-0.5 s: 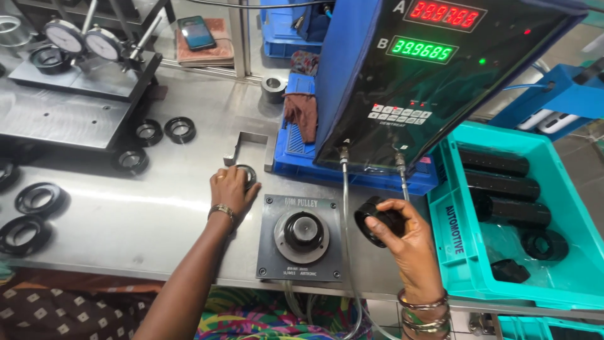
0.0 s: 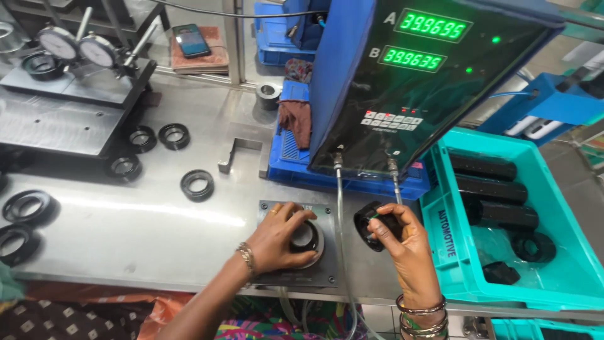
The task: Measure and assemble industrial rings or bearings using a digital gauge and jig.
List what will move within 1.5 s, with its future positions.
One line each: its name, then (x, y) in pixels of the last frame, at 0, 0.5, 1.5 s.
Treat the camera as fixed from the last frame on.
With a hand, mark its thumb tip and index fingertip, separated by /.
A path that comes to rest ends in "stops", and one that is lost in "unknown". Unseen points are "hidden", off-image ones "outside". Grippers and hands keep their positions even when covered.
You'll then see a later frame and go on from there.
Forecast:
black metal ring: (302, 236) (297, 207) (237, 183)
black metal ring: (372, 227) (336, 231) (300, 236)
black metal ring: (386, 225) (348, 229) (350, 224)
left hand: (314, 259)/(312, 220) (313, 227)/(294, 194) (250, 195)/(235, 185)
right hand: (373, 223)/(379, 212) (327, 232)/(334, 217) (343, 230)/(354, 209)

